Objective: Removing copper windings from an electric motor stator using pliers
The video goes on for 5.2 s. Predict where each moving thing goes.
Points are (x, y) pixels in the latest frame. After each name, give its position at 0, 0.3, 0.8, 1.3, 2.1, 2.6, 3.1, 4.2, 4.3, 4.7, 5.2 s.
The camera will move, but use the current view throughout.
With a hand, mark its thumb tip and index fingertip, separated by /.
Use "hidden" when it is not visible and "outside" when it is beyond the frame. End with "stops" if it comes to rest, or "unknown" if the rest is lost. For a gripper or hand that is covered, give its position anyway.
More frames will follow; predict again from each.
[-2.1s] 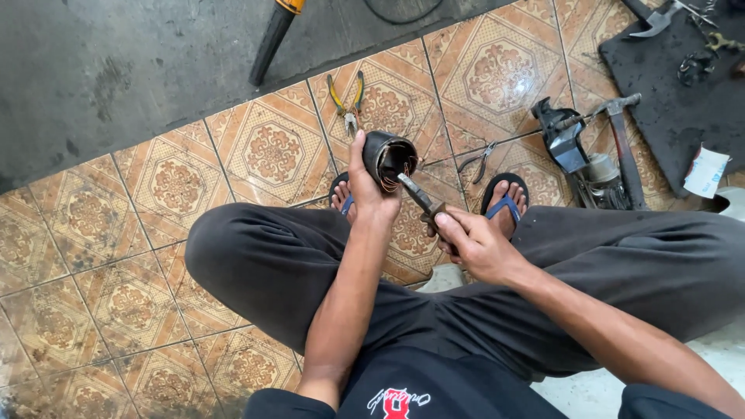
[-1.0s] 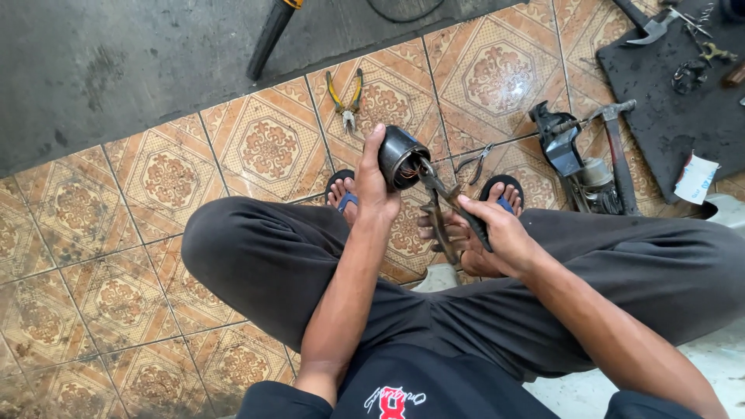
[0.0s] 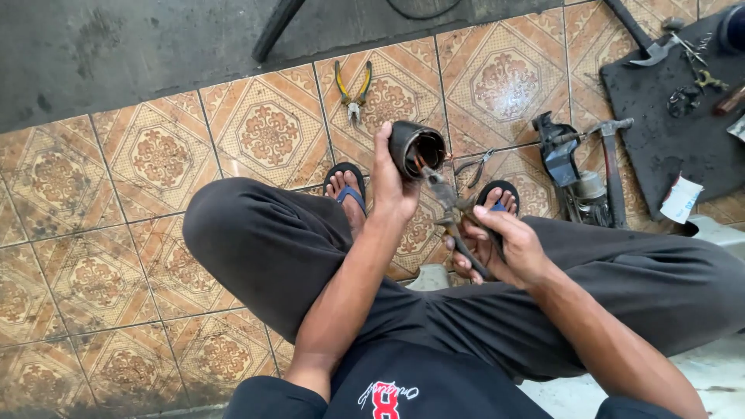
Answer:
black cylindrical motor stator: (417, 150) (427, 154) (416, 158) (416, 157) (441, 174) (420, 170) (443, 192) (429, 167) (429, 168) (435, 172) (443, 173)
large dark-handled pliers: (455, 209) (470, 198) (465, 200) (479, 200) (460, 206) (501, 227) (619, 141) (522, 157) (517, 160) (511, 168) (575, 138)
copper wire strands: (420, 162) (439, 150) (432, 160) (435, 156) hidden hidden hidden (443, 97) (440, 70) (456, 69) (481, 132)
left hand: (385, 122)/(399, 134) (399, 124)/(410, 138) (388, 130)/(398, 147) (385, 130)/(393, 150) (438, 149)/(414, 161) (434, 161)/(395, 142) (475, 202)/(446, 147) (455, 193)/(445, 131) (455, 195)/(449, 132) (458, 196)/(455, 133) (460, 205)/(463, 117)
right hand: (481, 205)/(487, 235) (498, 190)/(501, 222) (499, 209)/(481, 213) (480, 218)/(483, 225) (452, 215)/(457, 218) (508, 246)/(510, 232) (618, 176)/(621, 185) (526, 189)/(538, 186) (522, 191)/(533, 186) (517, 198)/(533, 188) (577, 182)/(563, 161)

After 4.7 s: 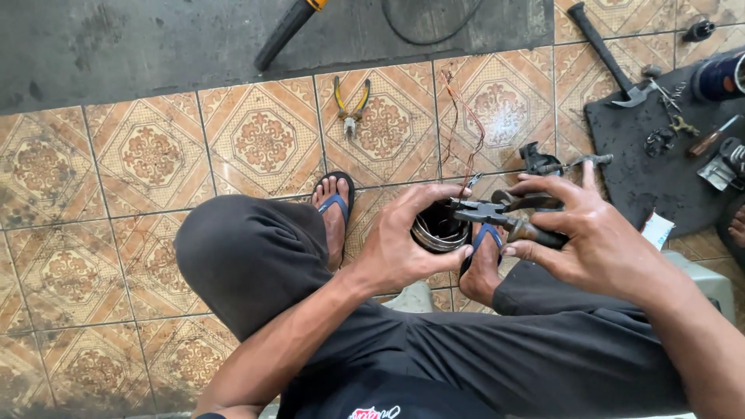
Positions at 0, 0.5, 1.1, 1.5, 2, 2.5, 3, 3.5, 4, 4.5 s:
black cylindrical motor stator: (441, 226) (450, 228) (466, 223) (443, 200) (433, 194) (395, 176) (418, 186) (428, 188) (411, 183) (390, 182)
large dark-handled pliers: (512, 221) (575, 200) (659, 195) (726, 190) (698, 212) (495, 237) (465, 233) (466, 229) (462, 232) (452, 241)
copper wire strands: (468, 130) (485, 183) (672, 145) (651, 150) (652, 164) (426, 192) (361, 60) (376, 57) (339, 57) (410, 197)
left hand: (463, 251)/(464, 191) (464, 259)/(473, 178) (480, 253)/(470, 189) (468, 228)/(456, 186) (462, 212)/(436, 200) (369, 143)/(379, 147) (394, 148)/(398, 163) (407, 150)/(410, 164) (378, 143)/(390, 158) (355, 147)/(360, 162)
right hand: (517, 253)/(532, 243) (575, 243)/(563, 221) (735, 200)/(724, 169) (731, 226)/(695, 184) (726, 230)/(707, 289) (525, 279)/(520, 238) (495, 210)/(494, 238) (488, 207)/(478, 236) (477, 226)/(487, 268) (477, 257)/(473, 281)

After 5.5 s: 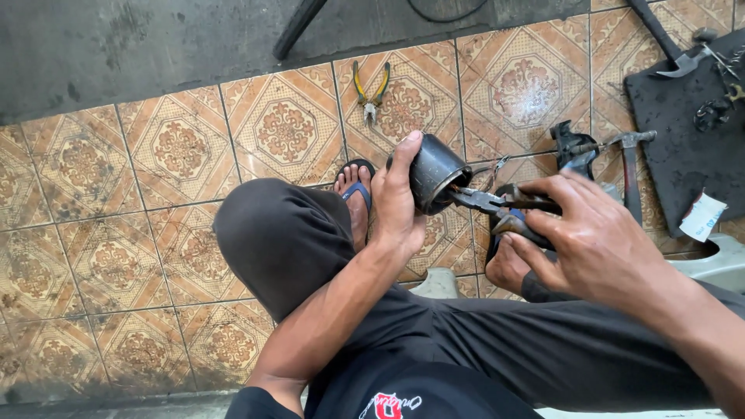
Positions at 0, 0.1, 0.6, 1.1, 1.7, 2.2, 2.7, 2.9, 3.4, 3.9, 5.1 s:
black cylindrical motor stator: (436, 173) (437, 173) (444, 177) (452, 193) (478, 219) (485, 220) (498, 228) (491, 223) (473, 203) (469, 207) (428, 161)
large dark-handled pliers: (505, 209) (505, 210) (495, 202) (524, 224) (561, 206) (548, 215) (670, 183) (692, 208) (694, 212) (690, 223) (552, 208)
copper wire strands: (456, 189) (454, 188) (439, 169) (424, 149) (483, 177) (503, 150) (637, 110) (677, 116) (694, 118) (687, 134) (462, 179)
left hand: (409, 141)/(424, 152) (409, 140)/(423, 153) (430, 147)/(437, 149) (458, 174)/(434, 145) (506, 234)/(490, 170) (509, 241)/(503, 177) (522, 250)/(493, 180) (517, 241)/(488, 188) (507, 217)/(477, 179) (502, 222)/(456, 182) (394, 131)/(408, 135)
right hand: (514, 236)/(528, 224) (517, 237)/(535, 222) (499, 219)/(506, 220) (539, 231)/(538, 239) (581, 231)/(575, 230) (573, 238)/(570, 233) (716, 191)/(642, 173) outside/(652, 161) outside/(716, 275) outside/(652, 182) (575, 250)/(574, 214)

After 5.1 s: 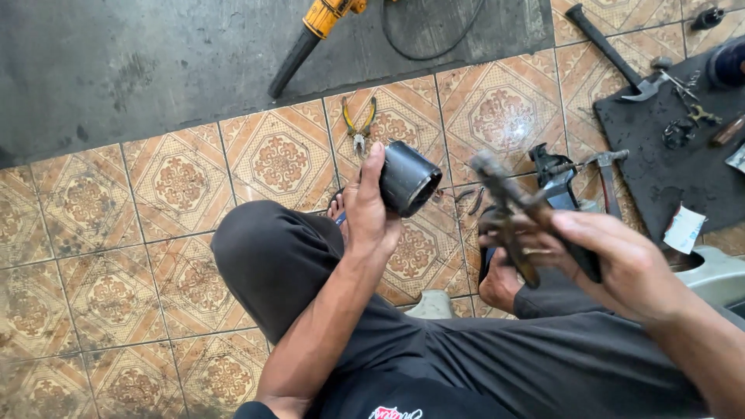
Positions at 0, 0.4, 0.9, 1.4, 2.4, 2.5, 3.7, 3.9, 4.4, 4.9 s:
black cylindrical motor stator: (407, 178) (421, 177) (429, 185) (432, 189) (388, 173) (387, 175) (412, 180) (420, 179) (434, 187) (430, 187)
large dark-handled pliers: (524, 216) (468, 221) (462, 224) (470, 224) (451, 240) (461, 239) (484, 223) (481, 227) (473, 212) (474, 213)
copper wire strands: (440, 193) (567, 149) hidden hidden (386, 203) (387, 202) (423, 192) (440, 185) hidden hidden
left hand: (375, 152)/(389, 156) (385, 145)/(398, 157) (397, 145)/(413, 159) (402, 154)/(414, 166) (347, 144)/(367, 153) (347, 151)/(368, 152) (375, 154)/(393, 159) (386, 154)/(406, 160) (414, 154)/(393, 168) (410, 155)/(408, 173)
right hand: (549, 255)/(543, 221) (515, 215)/(512, 223) (487, 197)/(480, 233) (480, 210)/(467, 231) (473, 257)/(459, 266) (486, 253)/(476, 271) (495, 258)/(507, 236) (488, 254)/(500, 247) (473, 231)/(483, 231) (481, 225)/(483, 227)

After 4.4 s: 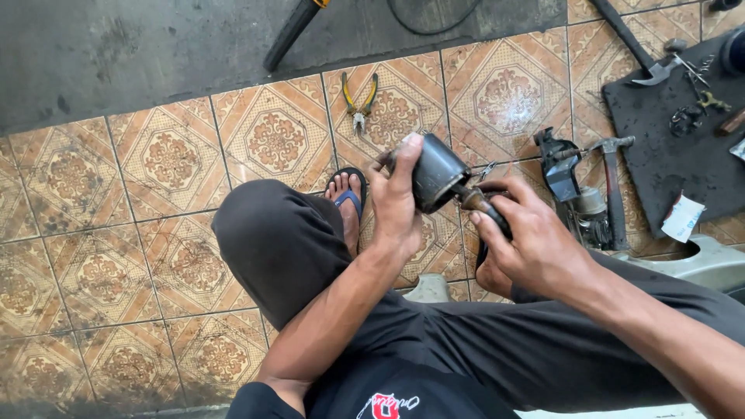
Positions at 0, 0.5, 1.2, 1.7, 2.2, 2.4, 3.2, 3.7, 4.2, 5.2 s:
black cylindrical motor stator: (435, 172) (430, 173) (452, 215) (463, 230) (469, 227) (476, 221) (457, 190) (444, 178) (410, 165) (434, 175)
large dark-handled pliers: (475, 200) (475, 201) (558, 176) (528, 209) (563, 182) (638, 132) (694, 183) (645, 217) (514, 213) (473, 219)
copper wire strands: hidden hidden (421, 158) (449, 160) (506, 169) (579, 98) (657, 83) (567, 69) (343, 114) (387, 44)
left hand: (416, 137)/(393, 151) (410, 138)/(407, 157) (471, 202)/(446, 158) (486, 243)/(477, 170) (486, 252)/(488, 164) (498, 257)/(480, 162) (481, 214)/(479, 175) (470, 192)/(449, 175) (378, 136)/(388, 137) (408, 137)/(414, 150)
right hand: (474, 220)/(484, 220) (483, 213)/(484, 216) (576, 196)/(573, 202) (547, 231)/(546, 222) (588, 188)/(566, 211) (680, 127)/(629, 136) outside/(692, 176) (707, 228)/(635, 210) (540, 253)/(536, 214) (491, 201)/(467, 213)

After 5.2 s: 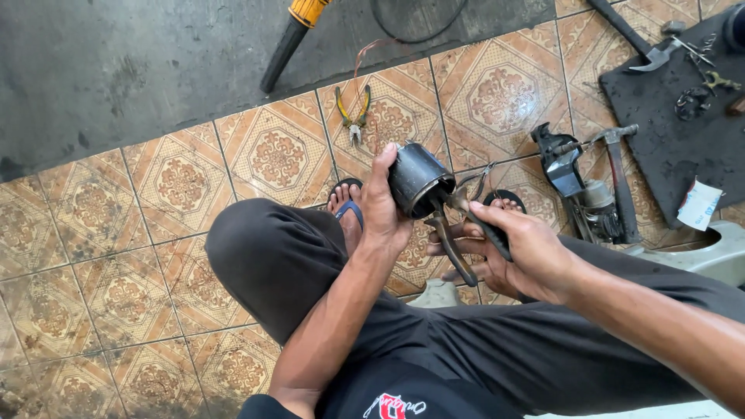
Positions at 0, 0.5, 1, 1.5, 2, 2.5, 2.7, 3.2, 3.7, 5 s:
black cylindrical motor stator: (420, 179) (416, 175) (389, 167) (388, 171) (410, 178) (429, 185) (425, 185) (444, 207) (454, 208) (464, 212)
large dark-handled pliers: (458, 220) (452, 222) (442, 223) (479, 218) (477, 211) (471, 205) (497, 207) (535, 197) (517, 204) (636, 171)
copper wire strands: (362, 58) (332, 52) (423, 176) (407, 185) (425, 197) (430, 180) (433, 170) (439, 147) (460, 169) (590, 82)
left hand: (389, 145)/(399, 157) (381, 142)/(392, 155) (350, 142)/(368, 152) (347, 150)/(371, 150) (375, 151)/(396, 157) (413, 151)/(407, 164) (411, 161)/(402, 165) (476, 214)/(435, 170) (486, 222)/(454, 176) (491, 230)/(459, 184)
right hand: (473, 201)/(453, 214) (461, 203)/(465, 243) (463, 237)/(457, 258) (491, 241)/(485, 247) (484, 243)/(486, 210) (467, 220)/(477, 228) (503, 219)/(507, 219) (556, 224)/(560, 221) (537, 229)/(541, 223) (695, 186)/(668, 235)

